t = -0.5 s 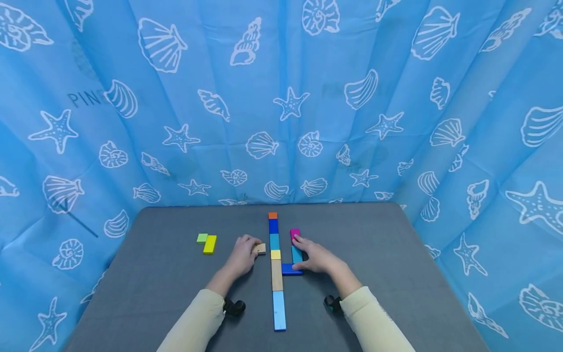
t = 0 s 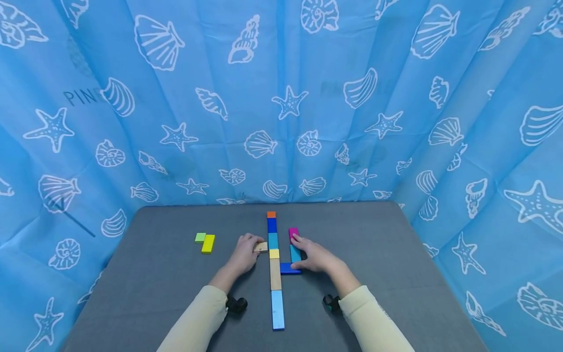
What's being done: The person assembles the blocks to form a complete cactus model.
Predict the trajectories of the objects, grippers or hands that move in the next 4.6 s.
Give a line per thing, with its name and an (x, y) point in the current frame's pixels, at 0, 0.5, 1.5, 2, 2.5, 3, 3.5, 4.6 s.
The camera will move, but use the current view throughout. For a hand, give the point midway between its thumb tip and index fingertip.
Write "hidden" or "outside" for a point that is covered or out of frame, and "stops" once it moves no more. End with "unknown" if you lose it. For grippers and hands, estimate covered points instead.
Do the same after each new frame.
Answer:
yellow rectangular block: (208, 243) (208, 243) (208, 243) (208, 244) (219, 240) (232, 236) (249, 232) (253, 235)
left hand: (267, 246) (268, 247) (219, 240) (212, 243) (226, 239) (239, 236) (254, 232) (258, 233)

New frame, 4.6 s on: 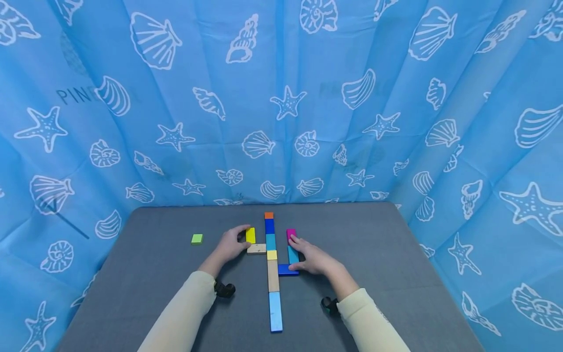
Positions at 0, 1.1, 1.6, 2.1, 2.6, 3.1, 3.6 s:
small light green block: (197, 239) (197, 239) (197, 239) (199, 240) (208, 232) (225, 226) (240, 223)
left hand: (256, 234) (205, 236) (201, 238) (204, 239) (214, 232) (230, 226) (245, 223)

